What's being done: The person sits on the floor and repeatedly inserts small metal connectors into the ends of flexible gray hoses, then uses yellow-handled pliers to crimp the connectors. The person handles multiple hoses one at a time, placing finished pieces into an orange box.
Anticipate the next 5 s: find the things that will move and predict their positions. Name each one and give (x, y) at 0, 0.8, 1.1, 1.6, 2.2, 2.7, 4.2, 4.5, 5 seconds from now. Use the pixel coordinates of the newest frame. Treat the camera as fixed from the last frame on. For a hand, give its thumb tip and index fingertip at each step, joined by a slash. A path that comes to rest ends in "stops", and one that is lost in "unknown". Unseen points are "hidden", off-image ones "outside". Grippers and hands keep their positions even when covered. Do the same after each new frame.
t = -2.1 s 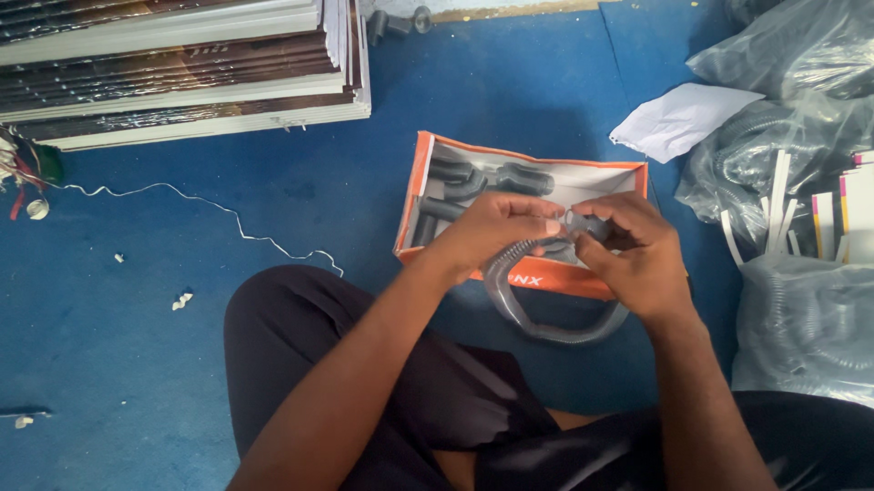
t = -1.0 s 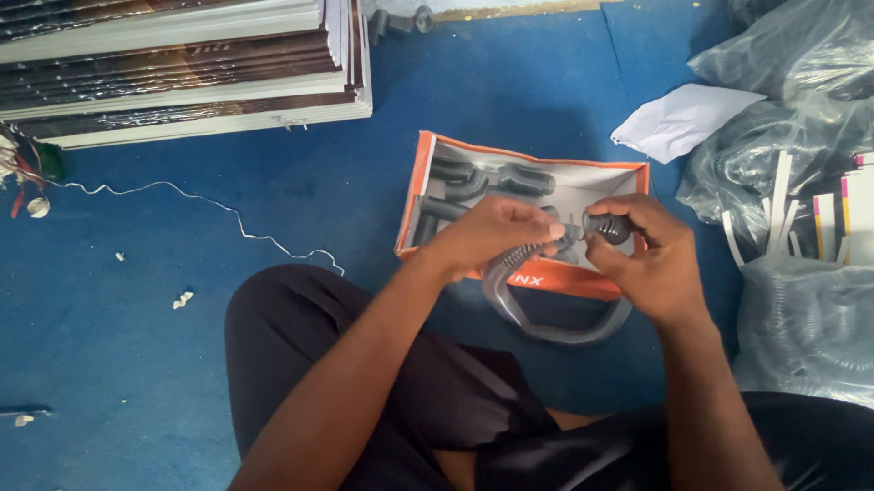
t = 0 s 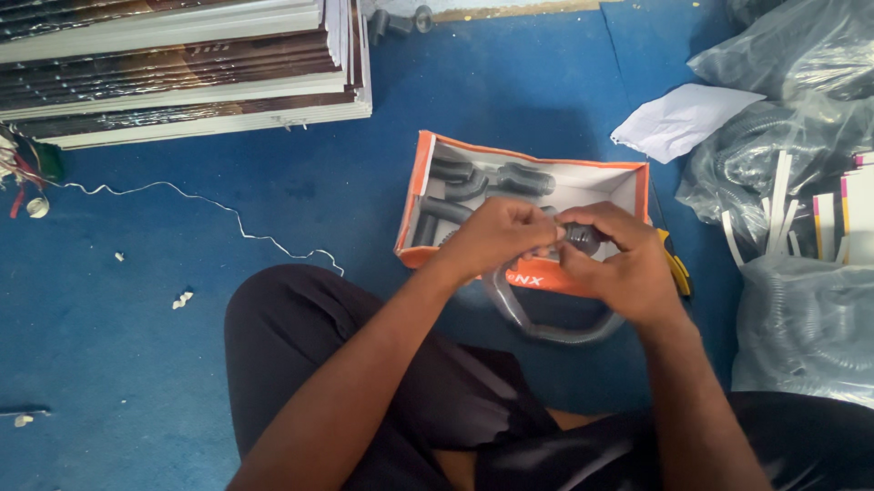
left hand: (561, 231)/(555, 241) (550, 232)/(546, 241) (551, 235)/(551, 238) (557, 224)/(559, 227) (555, 225)/(552, 242) (559, 229)/(549, 236) (559, 237)/(558, 235) (563, 239)/(570, 223) (553, 236)/(561, 219)
right hand: (562, 250)/(561, 221) (564, 254)/(563, 220) (557, 260)/(555, 221) (599, 236)/(599, 210) (579, 244)/(579, 215) (560, 259)/(559, 213) (559, 260)/(559, 220) (579, 250)/(578, 218) (570, 258)/(566, 218)

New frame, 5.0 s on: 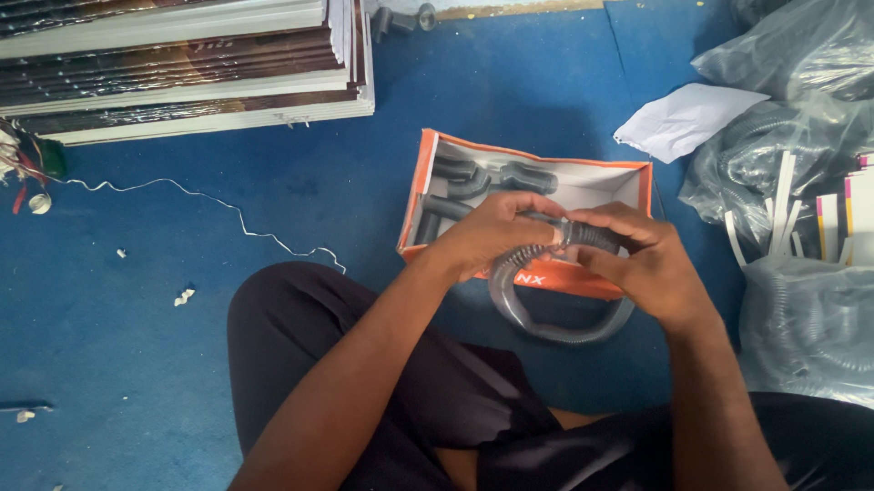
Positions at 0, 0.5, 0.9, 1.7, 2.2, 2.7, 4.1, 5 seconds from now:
left hand: (555, 235)/(564, 219) (563, 239)/(563, 225) (557, 245)/(568, 221) (553, 243)/(560, 222) (556, 243)/(565, 220) (550, 233)/(559, 220) (549, 234)/(552, 246) (568, 225)/(571, 224)
right hand: (573, 258)/(569, 218) (568, 259)/(564, 225) (583, 249)/(581, 222) (558, 264)/(555, 231) (583, 248)/(582, 224) (567, 255)/(565, 220) (559, 258)/(561, 226) (581, 233)/(590, 205)

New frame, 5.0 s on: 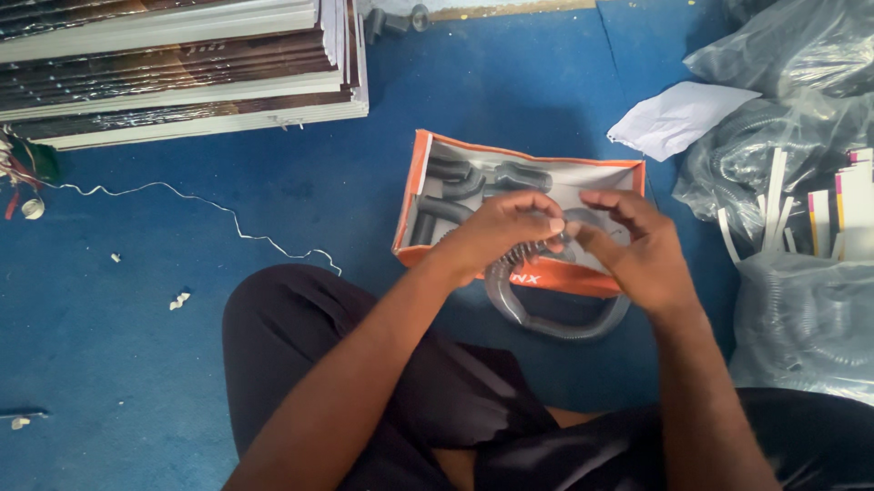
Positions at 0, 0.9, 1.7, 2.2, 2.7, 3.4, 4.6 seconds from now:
yellow-handled pliers: hidden (655, 245) (723, 183) (578, 235) (560, 237) (561, 249) (554, 254)
left hand: (562, 222)/(565, 221) (531, 189)/(535, 191) (518, 174)/(523, 180) (515, 175)/(521, 177) (518, 178)/(523, 178) (512, 192)/(518, 187) (510, 189)/(515, 194)
right hand: (575, 230)/(584, 202) (631, 269)/(662, 264) (745, 196)/(725, 205) (614, 232)/(575, 256) (594, 235)/(561, 262) (583, 252)/(555, 265) (565, 217)/(561, 267)

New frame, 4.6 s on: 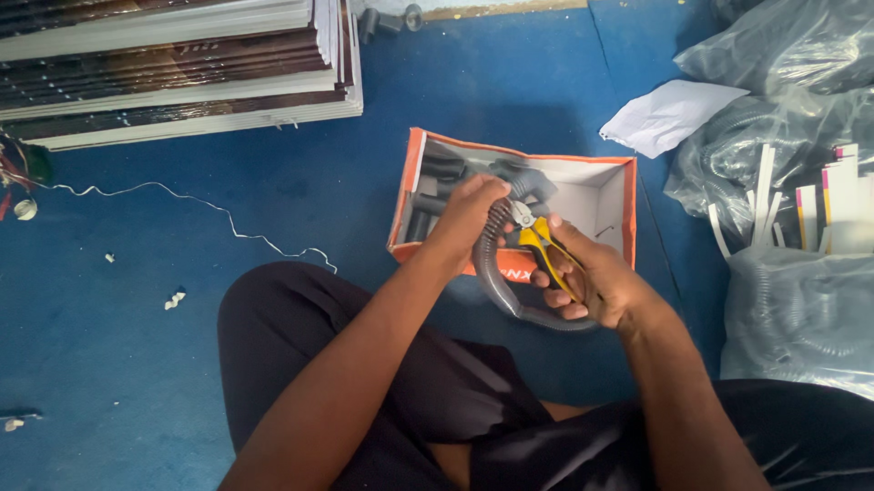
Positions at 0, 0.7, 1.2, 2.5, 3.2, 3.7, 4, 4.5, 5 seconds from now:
flexible gray ribbed hose: (503, 297) (502, 297) (503, 298) (500, 299) (469, 297) (462, 293) (464, 288) (479, 280) (454, 269)
yellow-handled pliers: (545, 245) (566, 238) (674, 218) (647, 238) (659, 256) stops
left hand: (504, 185)/(510, 190) (508, 188)/(510, 189) (501, 183)/(503, 198) (498, 203)/(507, 205) (472, 159)/(475, 161) (490, 147)/(524, 159) (499, 157)/(544, 172) (537, 183)/(554, 208) (542, 247)/(537, 231)
right hand: (557, 211)/(555, 260) (583, 224)/(559, 250) (682, 201)/(658, 220) (629, 261)/(640, 258) (572, 325)/(571, 334) (551, 286)/(547, 284) (530, 257)/(524, 237) (558, 223)/(556, 216) (637, 186)/(629, 200)

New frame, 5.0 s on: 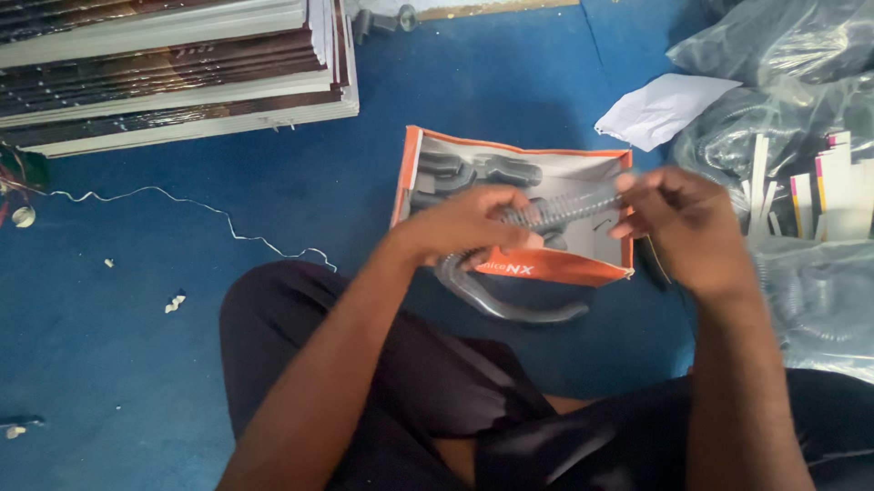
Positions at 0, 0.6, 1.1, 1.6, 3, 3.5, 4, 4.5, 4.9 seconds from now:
flexible gray ribbed hose: (451, 266) (462, 269) stops
left hand: (536, 241)/(531, 227) (550, 244)/(545, 206) (543, 223)/(535, 196) (504, 183)/(512, 182) (543, 216)/(533, 198) (543, 214)/(537, 201) (542, 211)/(536, 211) stops
right hand: (629, 179)/(621, 194) (567, 203)/(567, 219) (569, 214)/(556, 213) (570, 206)/(558, 210) (560, 221)/(550, 210) stops

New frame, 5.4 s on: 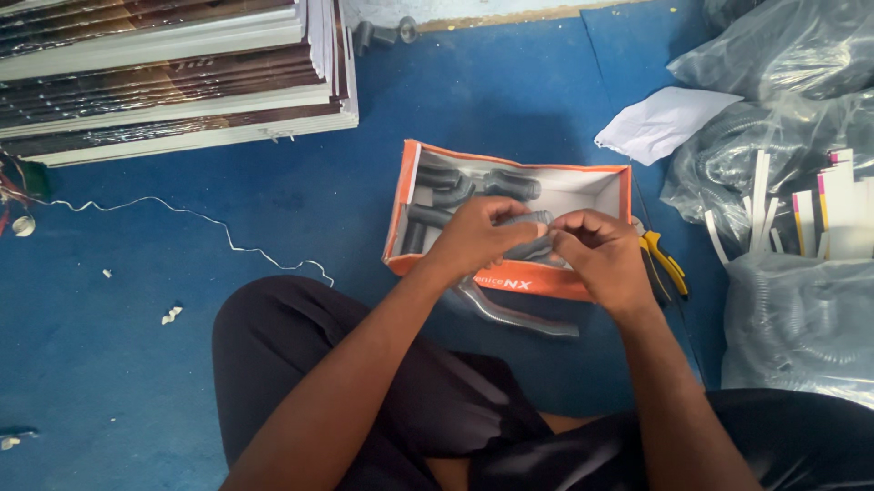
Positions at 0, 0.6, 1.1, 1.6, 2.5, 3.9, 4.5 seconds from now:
right hand: (555, 237)/(550, 229) (558, 233)/(553, 227) (566, 227)/(558, 225) (556, 233)/(552, 229) (562, 229)/(553, 228) (540, 250)/(537, 216) (561, 238)/(559, 215)

